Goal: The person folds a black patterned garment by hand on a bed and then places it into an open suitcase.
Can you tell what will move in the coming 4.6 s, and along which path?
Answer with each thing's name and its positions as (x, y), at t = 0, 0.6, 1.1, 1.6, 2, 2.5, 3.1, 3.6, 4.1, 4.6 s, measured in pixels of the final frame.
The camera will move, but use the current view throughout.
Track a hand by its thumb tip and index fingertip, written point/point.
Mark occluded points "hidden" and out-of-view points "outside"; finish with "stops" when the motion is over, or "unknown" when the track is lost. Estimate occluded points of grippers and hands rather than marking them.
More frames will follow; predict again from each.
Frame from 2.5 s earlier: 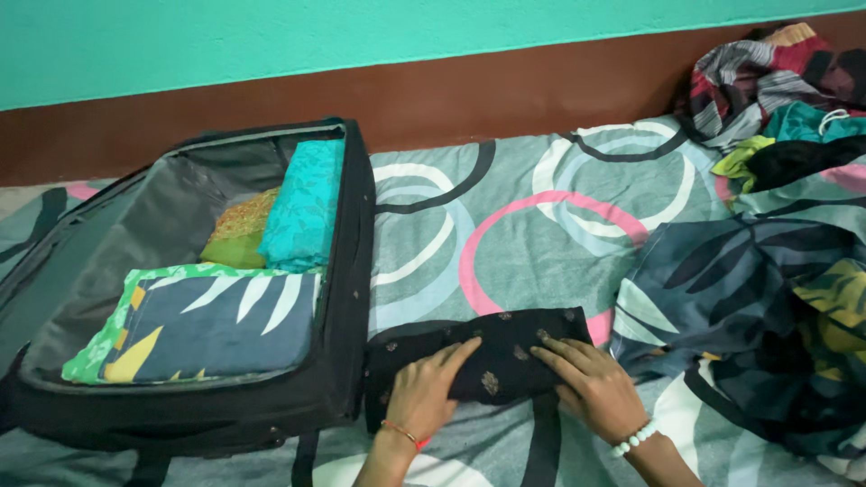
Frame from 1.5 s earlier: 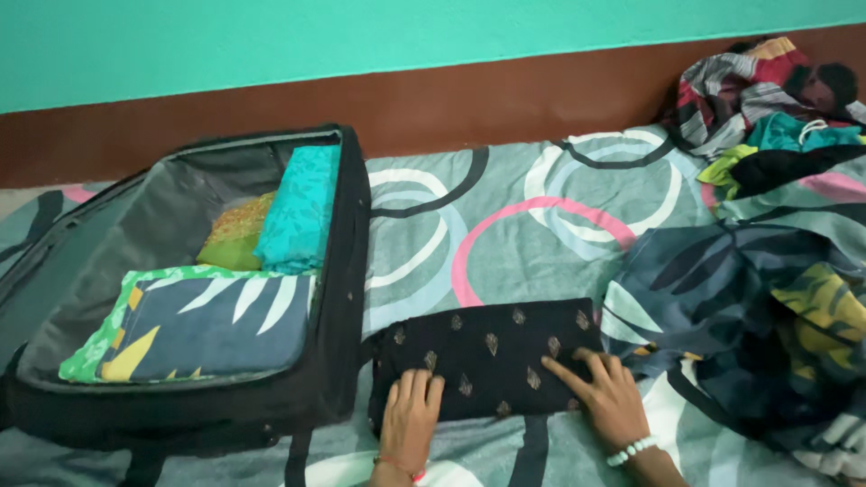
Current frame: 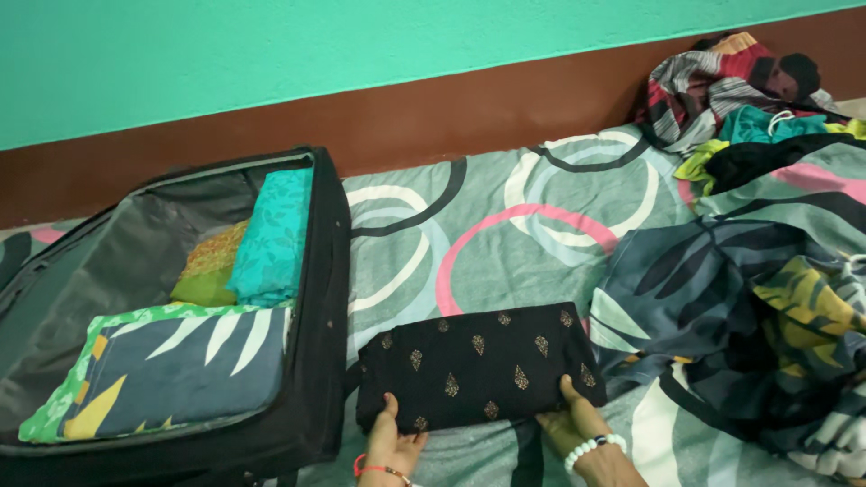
black garment with gold pattern: (479, 368) (484, 368) (505, 372) (505, 372) (496, 369) (522, 348) (513, 391) (497, 394) (492, 392) (498, 396)
left hand: (388, 393)/(404, 404) (402, 396)/(408, 405) (428, 420)/(422, 421) (423, 398)/(428, 413) (409, 396)/(413, 402) (431, 400)/(424, 372) (381, 394)/(400, 389) (478, 439)/(439, 358) (480, 452)/(419, 356) (478, 442)/(410, 354)
right hand: (566, 377)/(543, 381) (508, 394)/(491, 411) (533, 362)/(555, 405) (555, 369)/(555, 380) (546, 374)/(531, 377) (577, 357)/(555, 339) (637, 357)/(612, 360) (505, 383)/(510, 353) (511, 405)/(497, 341) (506, 381)/(493, 332)

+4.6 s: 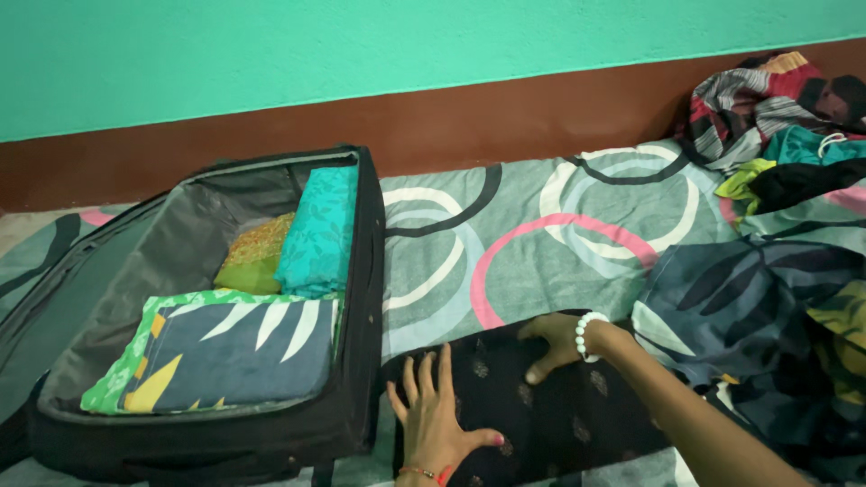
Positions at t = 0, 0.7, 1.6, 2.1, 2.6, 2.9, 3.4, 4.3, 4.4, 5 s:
black garment with gold pattern: (525, 399) (524, 379) (527, 379) (524, 378) (565, 367) (590, 352) (582, 364) (568, 376) (566, 375) (544, 404)
left hand: (505, 444)/(439, 350) (502, 393)/(458, 350) (501, 395)/(477, 384) (441, 455)/(463, 433) (494, 360)/(478, 339) (613, 349)/(573, 308) (596, 367)/(580, 318) (516, 355)/(492, 341) (510, 354)/(504, 363) (592, 390)/(572, 349)
right hand: (533, 384)/(520, 335) (505, 320)/(506, 283) (531, 317)/(551, 286) (516, 326)/(489, 320) (553, 329)/(510, 321) (624, 366)/(589, 353) (548, 331)/(541, 304) (529, 333)/(551, 307) (536, 327)/(557, 305) (600, 385)/(564, 387)

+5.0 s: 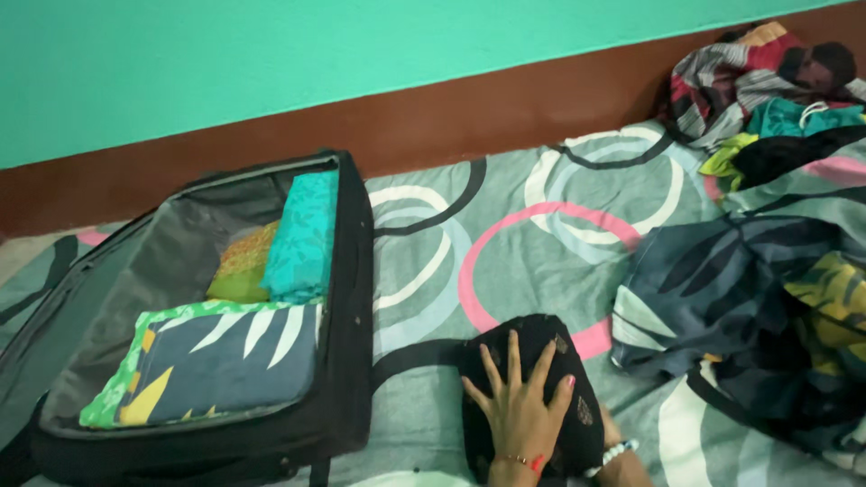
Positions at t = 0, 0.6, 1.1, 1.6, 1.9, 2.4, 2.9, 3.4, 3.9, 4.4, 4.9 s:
black garment with gold pattern: (532, 398) (523, 402) (519, 394) (522, 389) (519, 386) (519, 384) (517, 380) (517, 381) (517, 371) stops
left hand: (571, 381)/(550, 342) (566, 388)/(562, 346) (544, 378)/(523, 336) (546, 391)/(527, 332) (542, 394)/(526, 327) (541, 395)/(526, 326) (539, 391)/(525, 325) (540, 387)/(526, 324) (533, 378)/(528, 314) stops
right hand: (588, 375)/(554, 380) (575, 381)/(580, 352) (537, 361)/(536, 332) (534, 354)/(538, 327) (542, 346)/(540, 326) (538, 346)/(539, 325) (537, 346)/(538, 324) (537, 346)/(537, 324) (538, 337)/(539, 317) stops

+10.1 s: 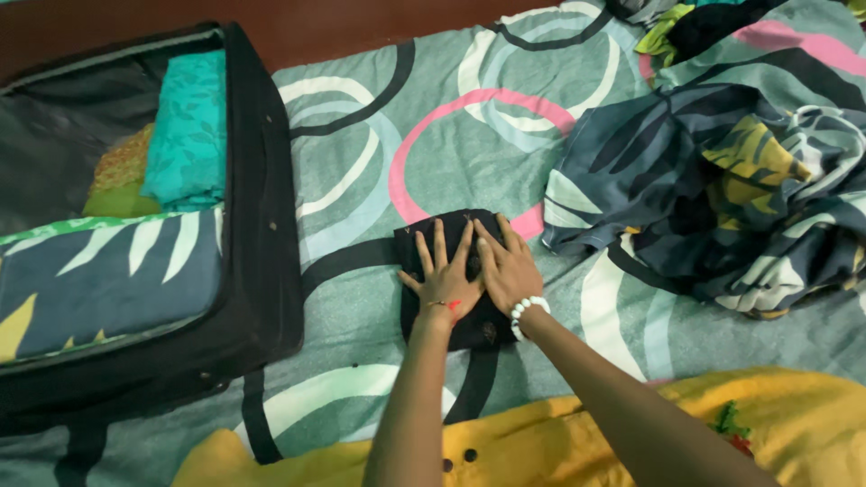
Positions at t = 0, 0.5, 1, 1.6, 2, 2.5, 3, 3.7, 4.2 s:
black garment with gold pattern: (460, 280) (462, 292) (460, 301) (455, 336) (463, 298) (381, 221) (93, 98) (135, 171) (140, 183)
left hand: (492, 274)/(471, 223) (415, 296)/(383, 278) (417, 285)/(423, 286) (358, 282)/(381, 320) (354, 293)/(423, 295) (348, 247)/(335, 234) outside/(39, 120) (141, 194)/(38, 200) (187, 185)/(162, 161)
right hand: (482, 244)/(477, 219) (491, 289)/(515, 254) (495, 294)/(488, 285) (478, 317)/(481, 289) (506, 286)/(490, 290) (431, 200)/(428, 194) (147, 92)/(173, 88) (180, 192)/(156, 169) (170, 184)/(193, 181)

